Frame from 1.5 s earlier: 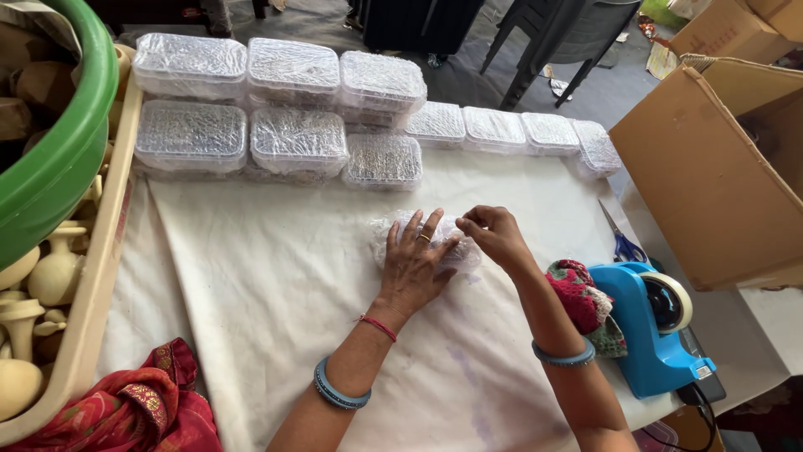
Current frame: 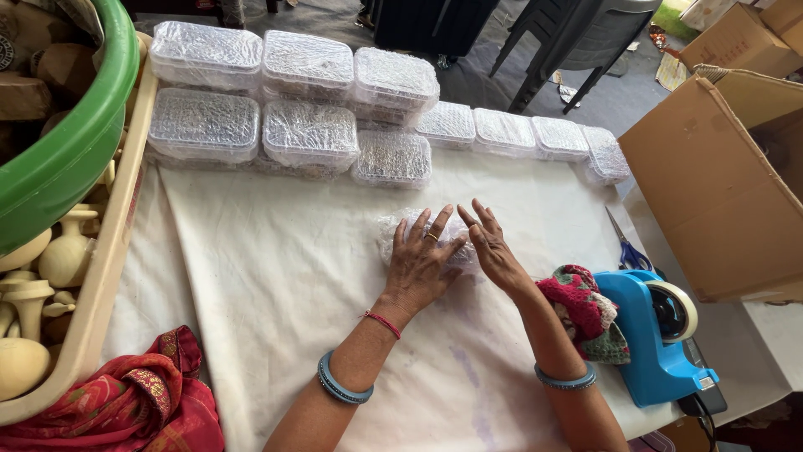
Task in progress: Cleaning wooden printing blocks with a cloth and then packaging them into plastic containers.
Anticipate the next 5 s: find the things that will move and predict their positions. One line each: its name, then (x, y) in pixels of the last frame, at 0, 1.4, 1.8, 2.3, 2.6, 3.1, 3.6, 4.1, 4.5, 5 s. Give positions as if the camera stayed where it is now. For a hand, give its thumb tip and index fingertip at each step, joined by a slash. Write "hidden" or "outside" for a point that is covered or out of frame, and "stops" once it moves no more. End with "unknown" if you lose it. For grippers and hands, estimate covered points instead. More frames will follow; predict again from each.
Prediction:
bubble-wrapped clear plastic container: (430, 241) (431, 241) (430, 242) (429, 241) (433, 243) (442, 242) (452, 250) (448, 248) (441, 247) (439, 244)
left hand: (460, 274)/(465, 238) (456, 274)/(460, 237) (458, 274)/(461, 237) (456, 273)/(451, 225) (458, 276)/(456, 233) (451, 272)/(457, 230) (381, 217)/(374, 199) (406, 244)/(400, 207) (407, 233)/(383, 215) (392, 232)/(388, 217)
right hand: (474, 230)/(461, 209) (481, 250)/(483, 231) (473, 235)/(473, 231) (478, 261)/(467, 242) (486, 249)/(480, 233) (454, 275)/(469, 212) (479, 284)/(484, 220) (442, 282)/(457, 225) (442, 280)/(456, 226) (441, 276)/(455, 225)

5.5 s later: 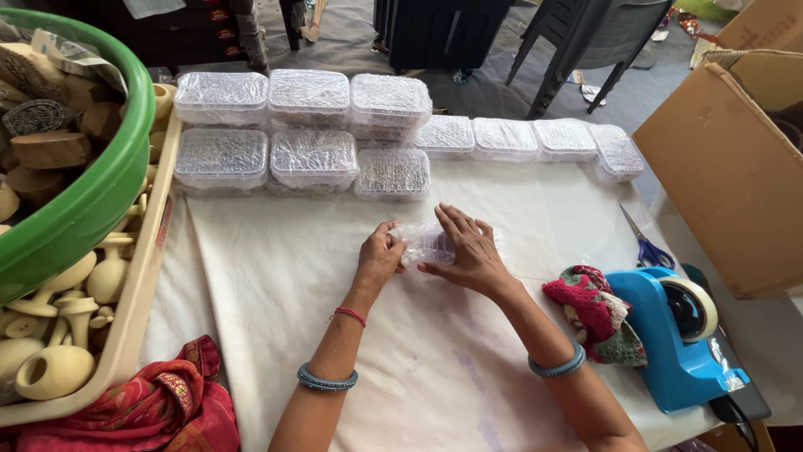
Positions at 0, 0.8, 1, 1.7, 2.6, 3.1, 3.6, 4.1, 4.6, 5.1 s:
bubble-wrapped clear plastic container: (443, 246) (451, 251) (451, 252) (452, 256) (462, 253) (459, 254) (452, 256) (458, 261) stops
left hand: (405, 242)/(399, 224) (421, 246)/(422, 245) (422, 255)/(426, 253) (397, 228)/(407, 231) (426, 253)/(432, 238) (434, 264)/(430, 226) (434, 266)/(410, 227) (439, 266)/(418, 220) (437, 266)/(442, 251) (448, 273)/(449, 251)
right hand: (418, 270)/(440, 207) (424, 257)/(437, 237) (425, 268)/(429, 221) (442, 283)/(438, 252) (442, 282)/(439, 253) (442, 284)/(439, 254) (449, 253)/(444, 222) (466, 262)/(455, 255) (475, 264)/(476, 250) (456, 266)/(462, 264)

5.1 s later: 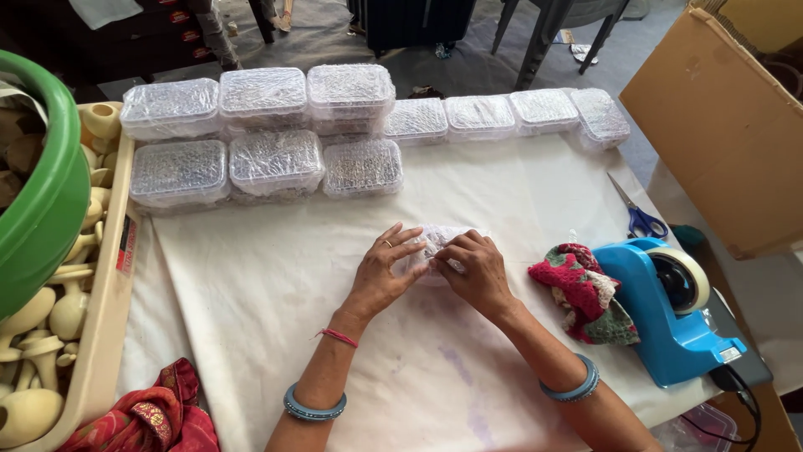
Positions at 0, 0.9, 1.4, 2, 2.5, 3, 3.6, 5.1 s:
left hand: (427, 270)/(426, 247) (428, 261)/(425, 258) (427, 261)/(427, 256) (429, 261)/(426, 216) (421, 262)/(420, 219) (419, 263)/(415, 219) (420, 263)/(417, 224) (419, 255)/(413, 214)
right hand: (434, 262)/(440, 259) (456, 259)/(457, 246) (444, 259)/(451, 247) (448, 272)/(433, 261) (598, 304)/(592, 285) (715, 321)/(706, 315) (718, 324)/(720, 329) (722, 354)/(721, 355)

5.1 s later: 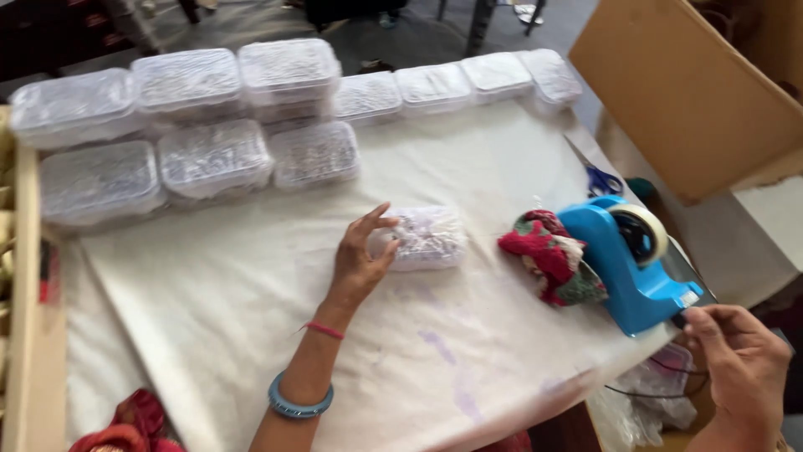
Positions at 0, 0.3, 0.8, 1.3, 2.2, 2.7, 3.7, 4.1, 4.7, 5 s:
bubble-wrapped clear plastic container: (418, 239) (421, 240) (418, 244) (416, 245) (414, 242) (415, 238) (424, 239) (415, 204) (425, 219) (427, 230)
left hand: (397, 244)/(387, 202) (402, 244)/(392, 202) (403, 246)/(388, 197) (401, 245)/(384, 195) (401, 246)/(399, 225) (400, 245)/(397, 224) (399, 233)/(367, 204) (373, 222)/(368, 206) (371, 231)/(374, 211) (397, 246)/(394, 221)
right hand: (694, 312)/(692, 314) (506, 260)/(505, 260) (412, 209)/(413, 215) (406, 217)/(416, 221) (413, 227)/(417, 217) (411, 244)/(436, 201) (467, 216)/(477, 208) (454, 222)/(463, 194) (460, 214)/(474, 199) (461, 212)/(468, 215)

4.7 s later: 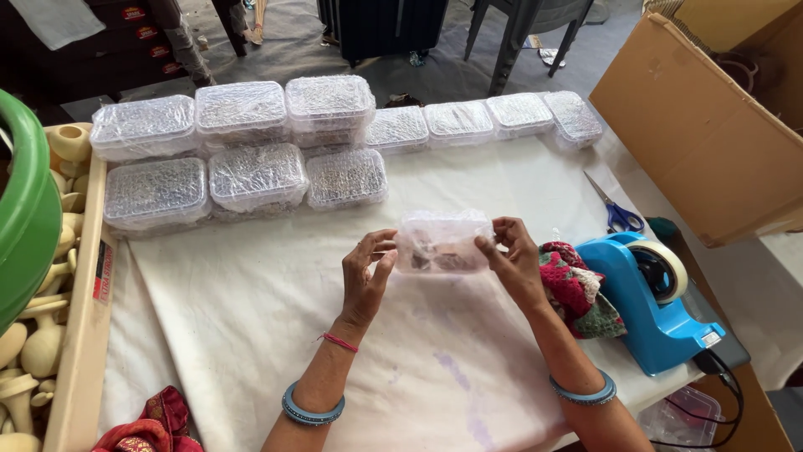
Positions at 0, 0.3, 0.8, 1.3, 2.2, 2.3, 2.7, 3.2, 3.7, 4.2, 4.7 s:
bubble-wrapped clear plastic container: (444, 242) (446, 253) (446, 256) (441, 254) stops
left hand: (393, 252)/(396, 233) (417, 268)/(414, 244) (419, 260)/(416, 257) (419, 270)/(415, 258) (409, 271)/(406, 261) stops
right hand: (477, 239)/(491, 226) (479, 237)/(485, 240) (468, 248)/(481, 230) (441, 275)/(429, 262) (710, 324)/(704, 320) (710, 320)/(698, 317) (705, 316)/(698, 316) (712, 330)/(707, 329) (736, 341)/(731, 339) (711, 351)/(707, 354) (717, 360)/(715, 361)

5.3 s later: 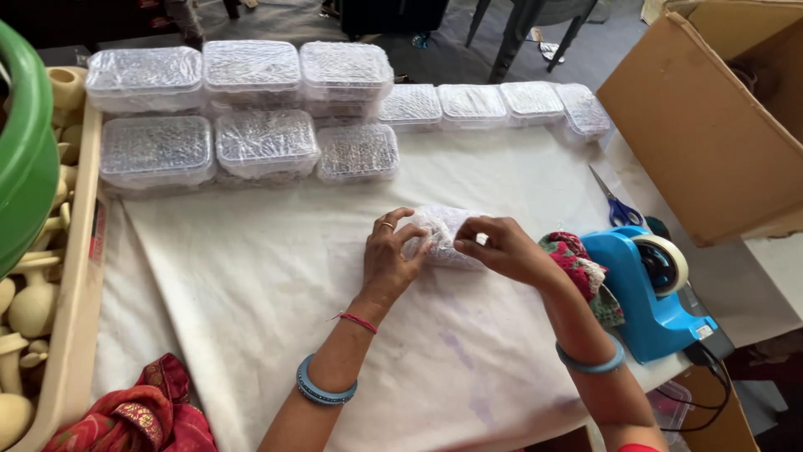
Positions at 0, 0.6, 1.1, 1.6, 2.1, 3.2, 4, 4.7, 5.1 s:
bubble-wrapped clear plastic container: (443, 237) (441, 238) (447, 236) (451, 235) (452, 209) (429, 228) (426, 237) (428, 243) (431, 247)
left hand: (430, 245)/(423, 236) (429, 244)/(422, 236) (428, 244)/(422, 235) (427, 242)/(413, 219) (408, 221)/(408, 215) (399, 226)/(385, 199) (399, 228)/(387, 206) stops
right hand: (455, 245)/(460, 243) (437, 232)/(449, 230) (435, 243)/(453, 178) (485, 211)/(493, 201) (496, 207)/(492, 192) (462, 234)/(465, 217) (457, 241)/(453, 231) (459, 244)/(456, 239) (464, 241)/(455, 243)

